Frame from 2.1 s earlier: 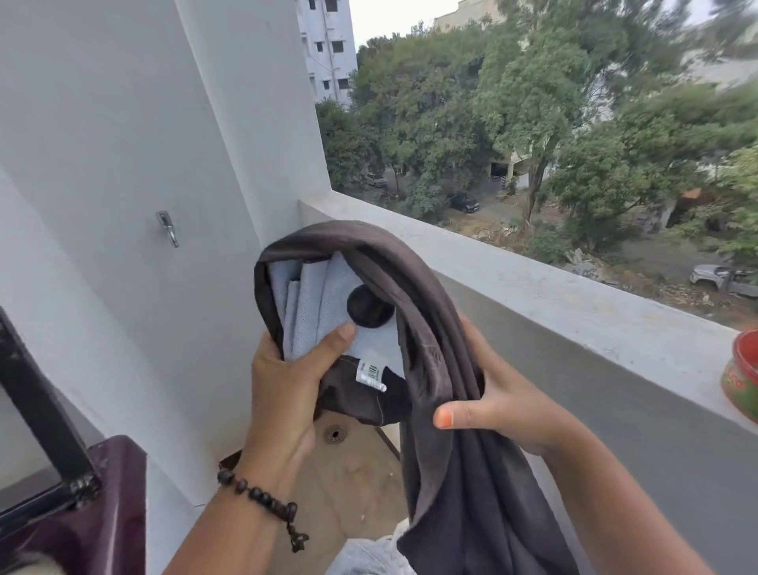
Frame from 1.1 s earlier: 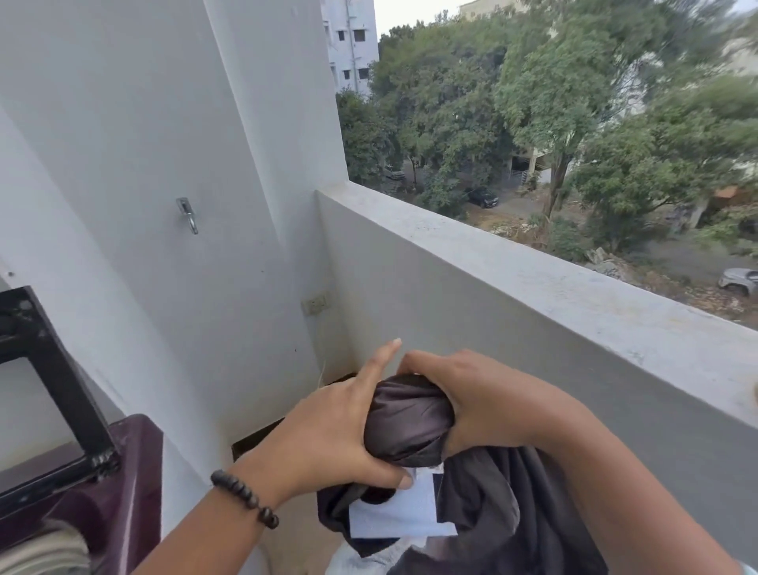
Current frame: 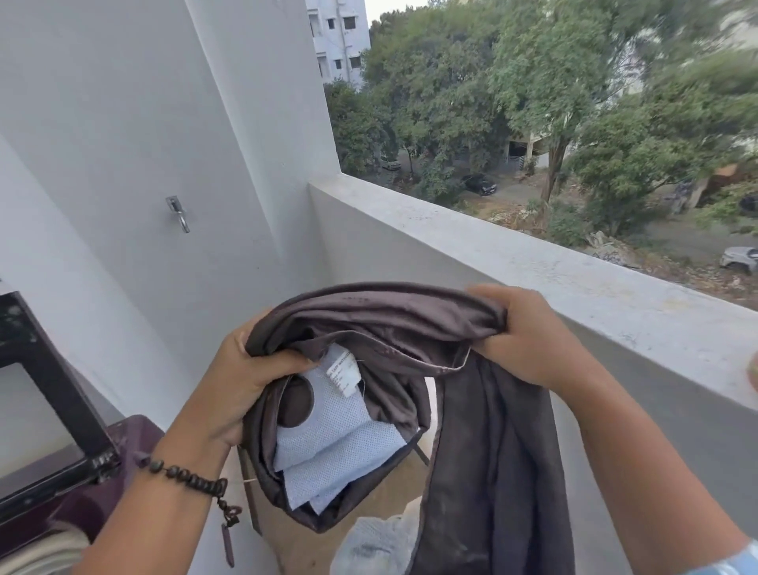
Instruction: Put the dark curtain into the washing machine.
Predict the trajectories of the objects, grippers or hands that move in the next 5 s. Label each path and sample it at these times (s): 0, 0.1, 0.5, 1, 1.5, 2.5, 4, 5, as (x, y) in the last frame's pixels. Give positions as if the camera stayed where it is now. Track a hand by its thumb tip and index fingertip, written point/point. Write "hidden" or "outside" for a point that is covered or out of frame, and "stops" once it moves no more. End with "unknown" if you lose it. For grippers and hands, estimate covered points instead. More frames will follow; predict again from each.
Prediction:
dark brown curtain: (385, 397) (383, 390) (380, 370) (382, 361) (409, 436) (428, 383) (443, 384) (402, 389)
left hand: (317, 363)/(322, 322) (319, 350)/(321, 323) (307, 317)/(297, 297) (324, 326)/(327, 317) (399, 466)/(374, 290) (381, 407)/(344, 325) (407, 437)/(344, 327) (349, 382)/(320, 349)
right hand: (469, 334)/(458, 327) (470, 342)/(464, 335) (454, 387)/(416, 326) (409, 403)/(405, 343) (427, 424)/(402, 359) (466, 373)/(451, 323) (473, 379)/(457, 304) (452, 386)/(432, 325)

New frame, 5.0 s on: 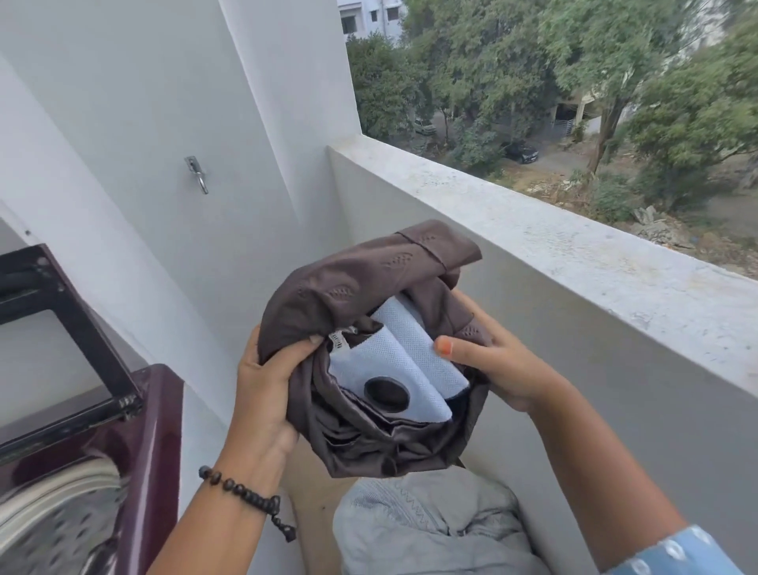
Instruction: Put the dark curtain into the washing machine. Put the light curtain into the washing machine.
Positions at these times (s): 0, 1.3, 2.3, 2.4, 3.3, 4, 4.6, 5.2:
dark brown curtain: (379, 356) outside (83, 563) (80, 564) (98, 541) stops
left hand: (328, 346)/(304, 312) outside (9, 557)/outside (11, 560)/outside (13, 556)/outside (7, 545)/outside (105, 485)/(73, 447) (309, 499)/(307, 448)
right hand: (428, 357)/(423, 294) outside (80, 511)/(126, 503) (84, 506)/(128, 494) (33, 545)/(73, 501) (18, 564)/(33, 501) (102, 489)/(130, 429) (313, 491)/(342, 453)

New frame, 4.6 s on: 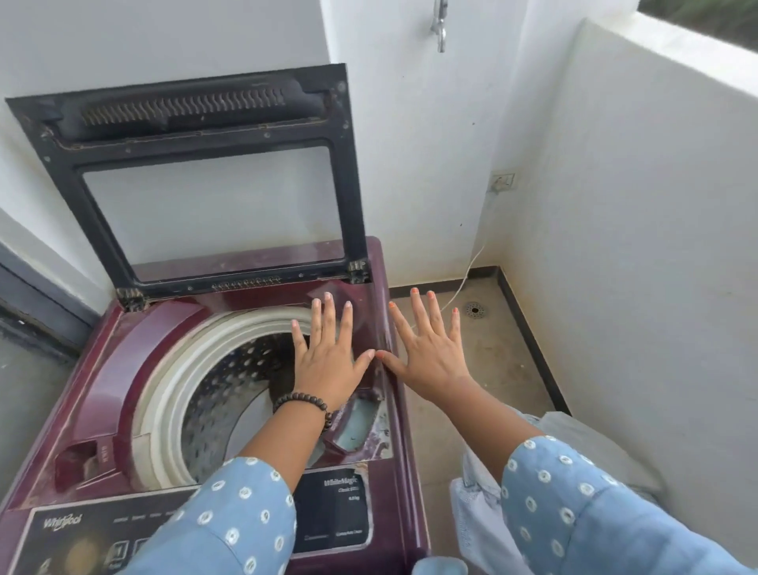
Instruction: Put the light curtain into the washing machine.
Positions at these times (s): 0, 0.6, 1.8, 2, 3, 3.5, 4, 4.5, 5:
light grey patterned curtain: (509, 480) (509, 480) (509, 480) (535, 497) (595, 471) (577, 486) (637, 454) (634, 430) (669, 417)
left hand: (374, 343)/(345, 297) (541, 426)/(539, 376) (513, 499)/(517, 460) (515, 502)/(519, 466) (554, 435)/(572, 434) (660, 405)/(669, 394) (578, 380)/(593, 388) (706, 304)/(725, 306) (651, 372)/(646, 368)
right hand: (375, 347)/(392, 298) (555, 422)/(567, 392) (540, 504)/(532, 477) (543, 485)/(538, 482) (691, 449)/(742, 484) (634, 425)/(634, 385) outside outside outside

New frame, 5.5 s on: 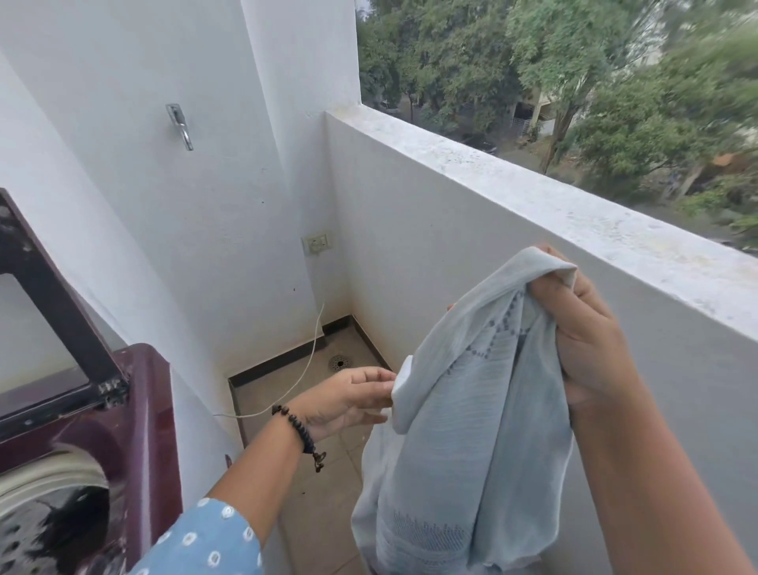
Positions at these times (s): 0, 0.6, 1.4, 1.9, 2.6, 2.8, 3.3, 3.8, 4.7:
light grey patterned curtain: (468, 427) (451, 451) (433, 466) (436, 428) (459, 454) (441, 420) (440, 463) (454, 436) (410, 483)
left hand: (403, 390)/(407, 386) (398, 316)/(398, 327) (427, 297)/(443, 289) (435, 240)/(459, 232) (446, 280)/(439, 299) (360, 194)/(371, 211) (434, 388)/(425, 340) (409, 304)/(428, 318) (452, 342)/(434, 340)
right hand: (521, 270)/(519, 287) (489, 347)/(497, 354) (464, 303)/(462, 302) (415, 418)/(427, 435) (449, 369)/(458, 357) (473, 385)/(477, 389) (471, 367)/(479, 367) (488, 375)/(495, 385) (403, 382)/(405, 369)

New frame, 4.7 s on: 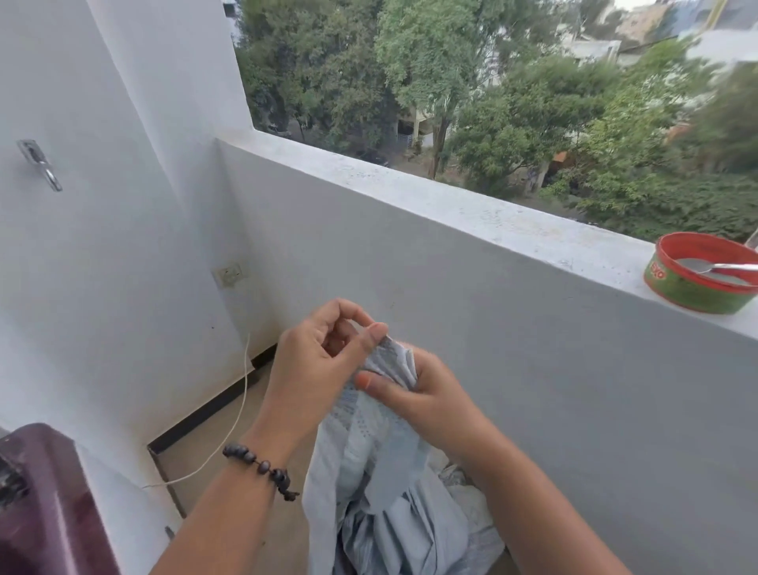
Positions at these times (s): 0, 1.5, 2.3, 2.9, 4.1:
light grey patterned curtain: (379, 462) (518, 393) (544, 327) (561, 330) (563, 339)
left hand: (391, 326)/(376, 329) (516, 278)/(538, 276) (461, 314)/(455, 337) (544, 232)/(525, 242) (539, 239)/(520, 237)
right hand: (355, 373)/(354, 363) (508, 299)/(478, 277) (609, 190)/(603, 194) (544, 246)/(537, 244) (532, 276)/(525, 251)

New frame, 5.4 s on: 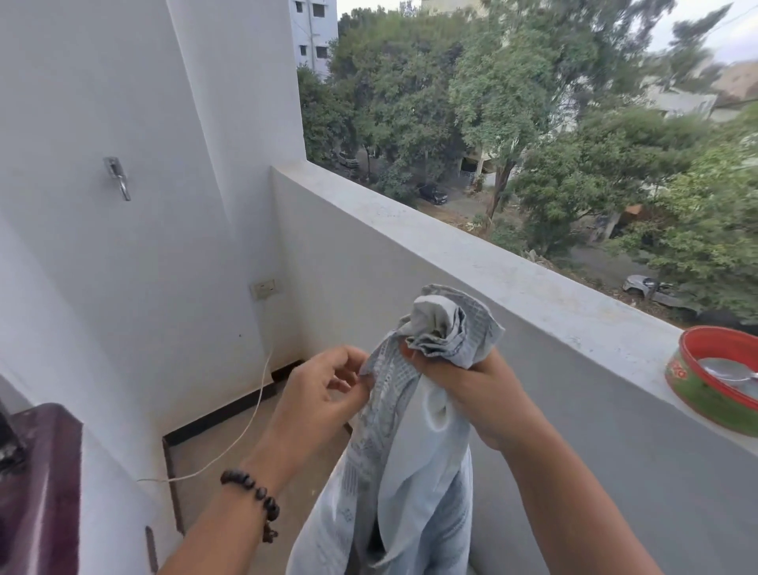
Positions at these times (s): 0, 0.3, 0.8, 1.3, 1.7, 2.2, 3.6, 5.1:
light grey patterned curtain: (409, 439) (408, 440) (358, 463) (363, 455) (376, 439) (324, 466) (441, 435) (503, 399)
left hand: (380, 376)/(378, 372) (338, 407)/(334, 429) (388, 332)/(398, 329) (356, 396)/(361, 391) (314, 377)/(318, 390) (376, 335)/(375, 336) (439, 358)/(429, 327) (445, 302)/(434, 305)
right hand: (404, 352)/(400, 333) (423, 327)/(432, 306) (360, 376)/(364, 348) (371, 354)/(380, 336) (399, 321)/(414, 299) (323, 388)/(331, 354) (445, 340)/(442, 319) (488, 328)/(488, 304)

